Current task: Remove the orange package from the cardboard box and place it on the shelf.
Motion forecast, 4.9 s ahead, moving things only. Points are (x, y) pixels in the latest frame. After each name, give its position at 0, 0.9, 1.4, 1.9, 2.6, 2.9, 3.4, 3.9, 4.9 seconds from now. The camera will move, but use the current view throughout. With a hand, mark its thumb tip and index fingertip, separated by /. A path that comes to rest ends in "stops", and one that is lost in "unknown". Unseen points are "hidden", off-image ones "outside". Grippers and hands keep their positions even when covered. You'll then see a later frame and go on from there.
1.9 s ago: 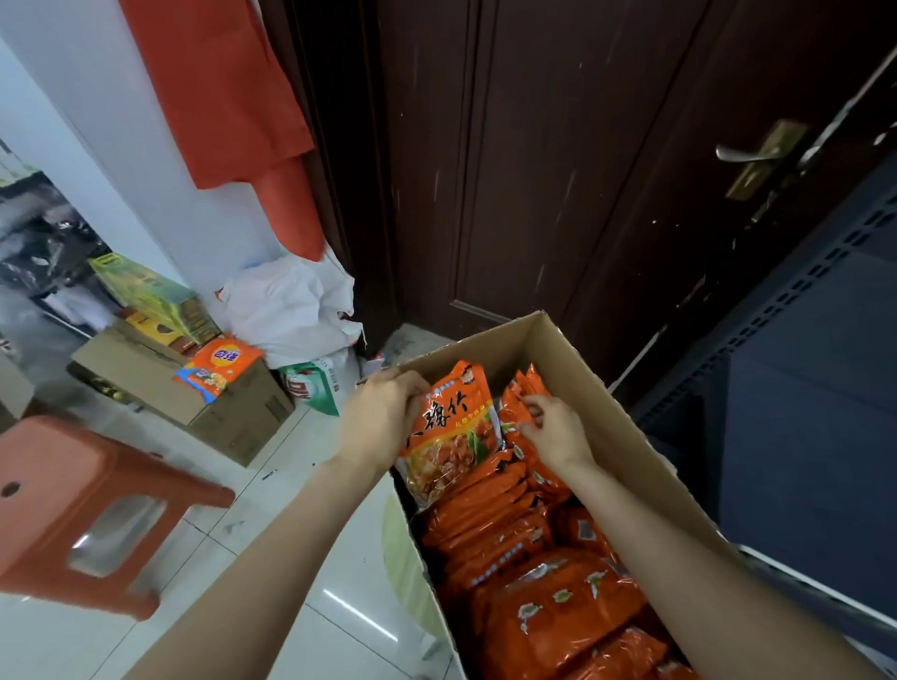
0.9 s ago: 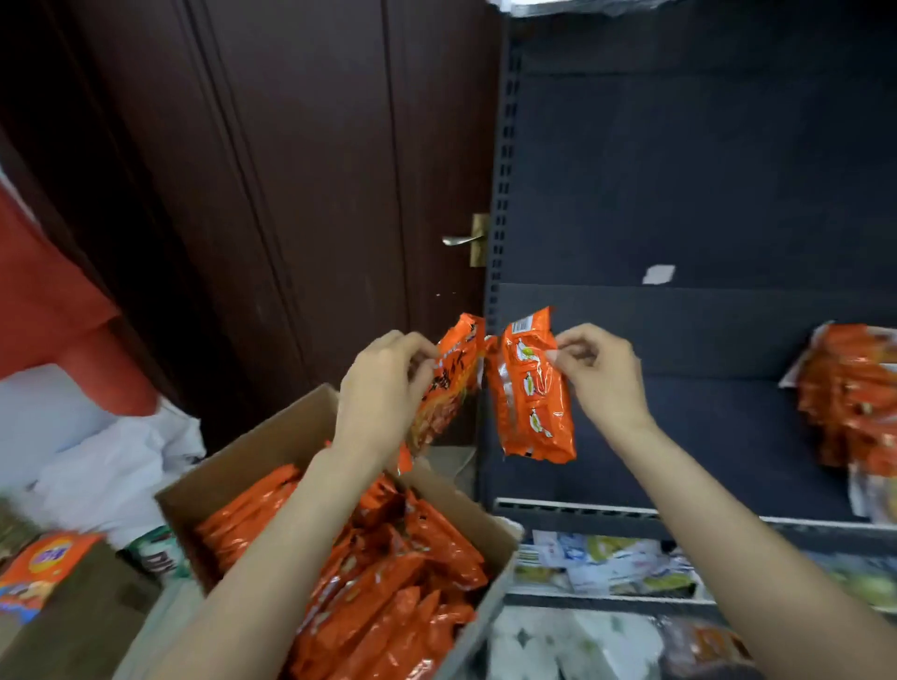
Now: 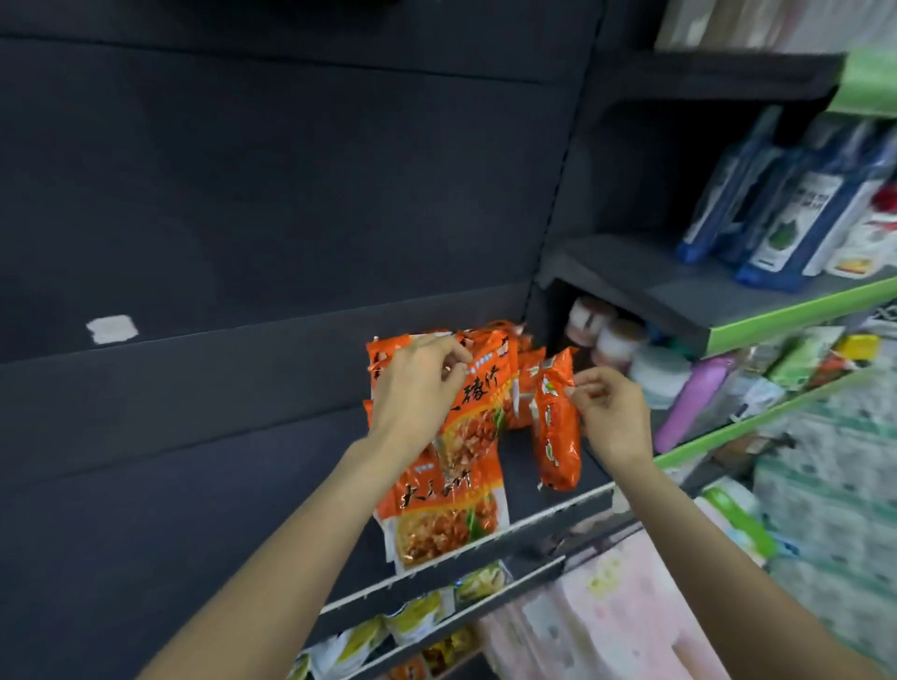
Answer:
orange snack packet: (474, 404) (465, 393) (553, 422) (523, 441) (539, 437) stops
orange snack packet: (556, 421) (514, 416) (514, 403) (514, 390) stops
left hand: (459, 359)/(470, 356) (469, 366)/(478, 358) (561, 375)/(568, 372) (527, 399)/(523, 380) outside/(20, 646) outside unknown
right hand: (574, 391)/(570, 389) (519, 412)/(516, 376) (580, 390)/(588, 332) (560, 405)/(550, 380) (214, 592)/(183, 591) outside unknown

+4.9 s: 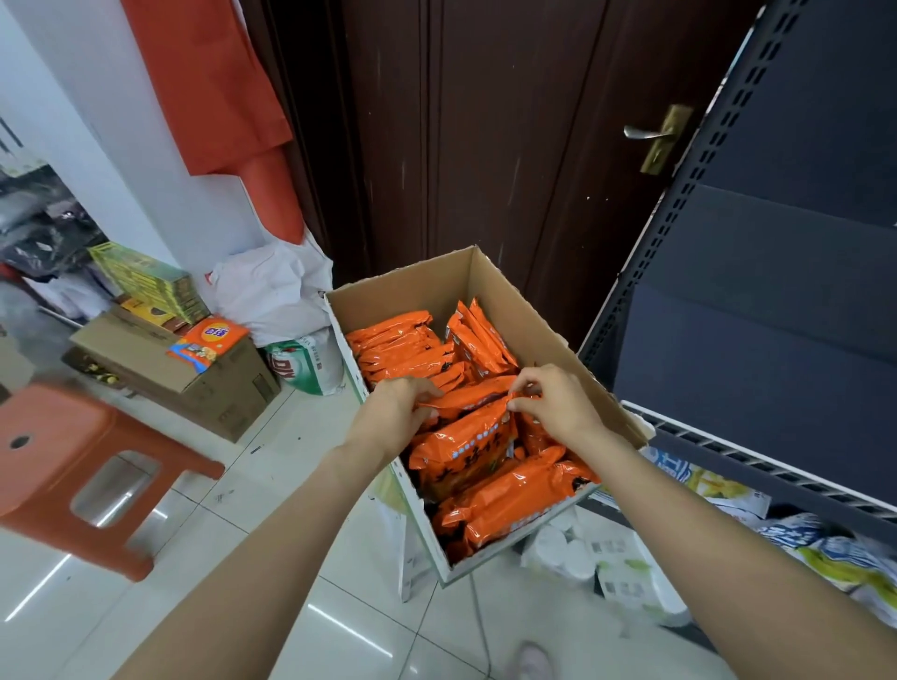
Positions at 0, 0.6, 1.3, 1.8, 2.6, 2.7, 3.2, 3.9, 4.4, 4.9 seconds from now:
orange snack packet: (468, 395) (545, 311) outside outside outside outside outside outside outside outside
orange snack packet: (465, 439) (581, 356) outside outside outside outside outside stops
left hand: (433, 411)/(440, 391) (506, 295)/(516, 280) outside outside outside outside outside outside outside (500, 346)/(496, 338)
right hand: (506, 405)/(507, 399) (660, 323)/(670, 323) outside outside outside outside outside outside outside (605, 348)/(587, 334)

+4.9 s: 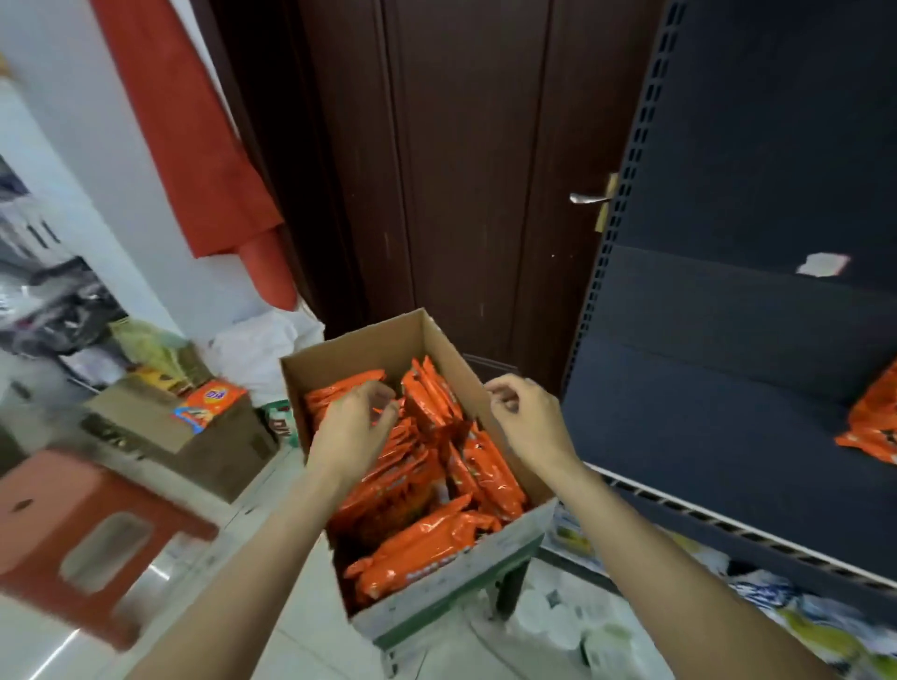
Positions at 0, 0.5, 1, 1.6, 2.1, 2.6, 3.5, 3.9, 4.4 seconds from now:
bunch of orange snack packets: (432, 394) (432, 394) (417, 397) (414, 384) (410, 307) (624, 362) outside outside outside
left hand: (395, 403)/(396, 396) (373, 383)/(374, 369) (390, 383)/(396, 360) (392, 363)/(386, 338) (379, 287)/(381, 258) (620, 334)/(624, 304) outside outside outside
right hand: (497, 401)/(483, 389) (416, 382)/(422, 365) (409, 409)/(420, 385) (416, 367)/(412, 370) (383, 295)/(397, 273) (633, 343)/(647, 304) outside outside outside

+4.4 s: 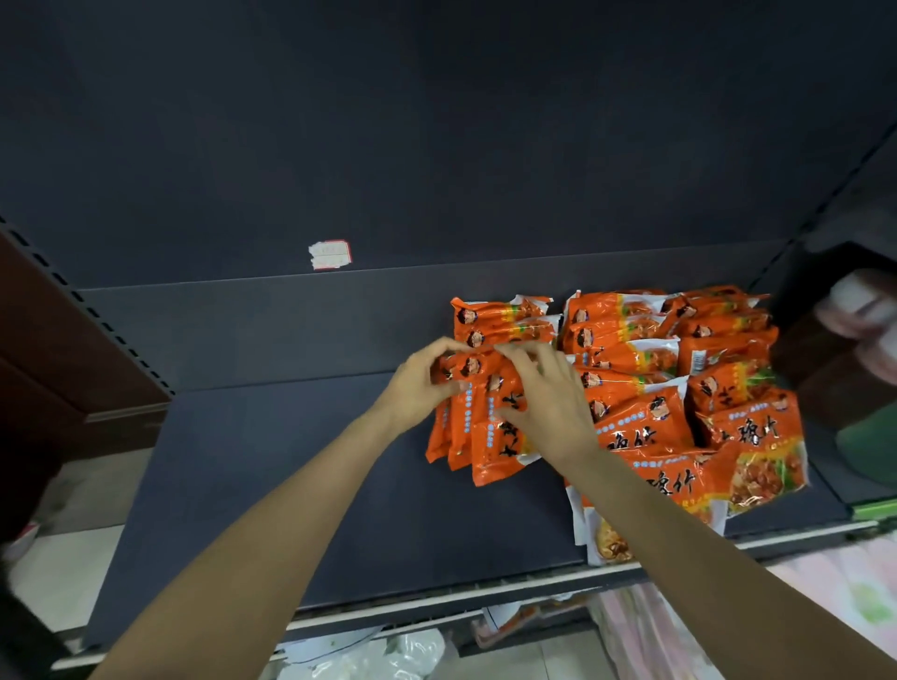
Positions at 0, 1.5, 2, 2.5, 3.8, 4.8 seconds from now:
bunch of orange snack packets: (486, 415) (503, 378) stops
orange snack packet: hidden hidden outside outside (251, 631) (392, 498)
orange snack packet: hidden outside outside outside (427, 607) (474, 492)
left hand: (469, 384)/(477, 353) outside outside outside (212, 572)/(238, 532) (375, 467)/(389, 446)
right hand: (494, 409)/(498, 341) outside outside outside (456, 532)/(447, 510) (481, 482)/(451, 406)

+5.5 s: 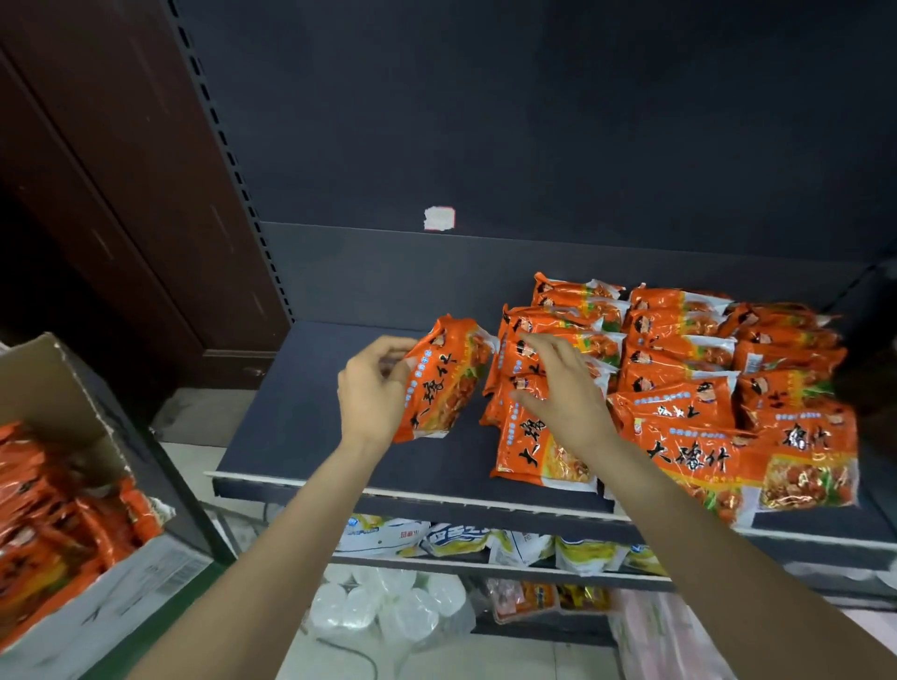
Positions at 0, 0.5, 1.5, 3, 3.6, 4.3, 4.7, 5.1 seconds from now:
orange snack packet: (443, 379) (445, 331) (495, 309) stops
orange snack packet: (547, 437) (524, 429) stops
bunch of orange snack packets: hidden hidden hidden outside outside outside outside (377, 338)
left hand: (408, 357)/(420, 346) (421, 292)/(435, 282) (373, 296)/(371, 286) outside outside outside (35, 255)/(36, 246) (371, 308)/(367, 306)
right hand: (511, 388)/(522, 328) (455, 292)/(449, 288) (424, 293)/(417, 284) outside/(12, 423) (9, 416)/(4, 415) outside (105, 308)/(124, 229) (407, 338)/(417, 280)

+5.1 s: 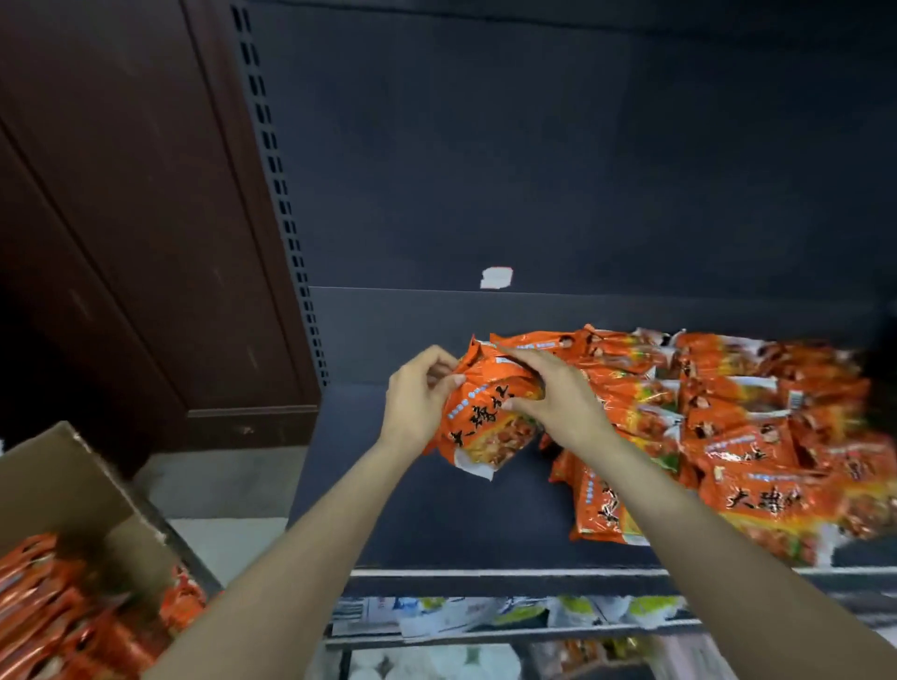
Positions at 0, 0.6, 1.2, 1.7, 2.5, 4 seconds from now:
bunch of orange snack packets: (486, 412) (504, 405) (517, 399) stops
bunch of orange snack packets: outside outside outside outside outside (316, 387)
left hand: (460, 378)/(462, 377) (477, 377)/(483, 346) (358, 407)/(357, 385) outside outside (293, 396)/(270, 332)
right hand: (498, 406)/(501, 345) (509, 390)/(505, 338) (391, 413)/(382, 385) outside outside (345, 356)/(349, 349)

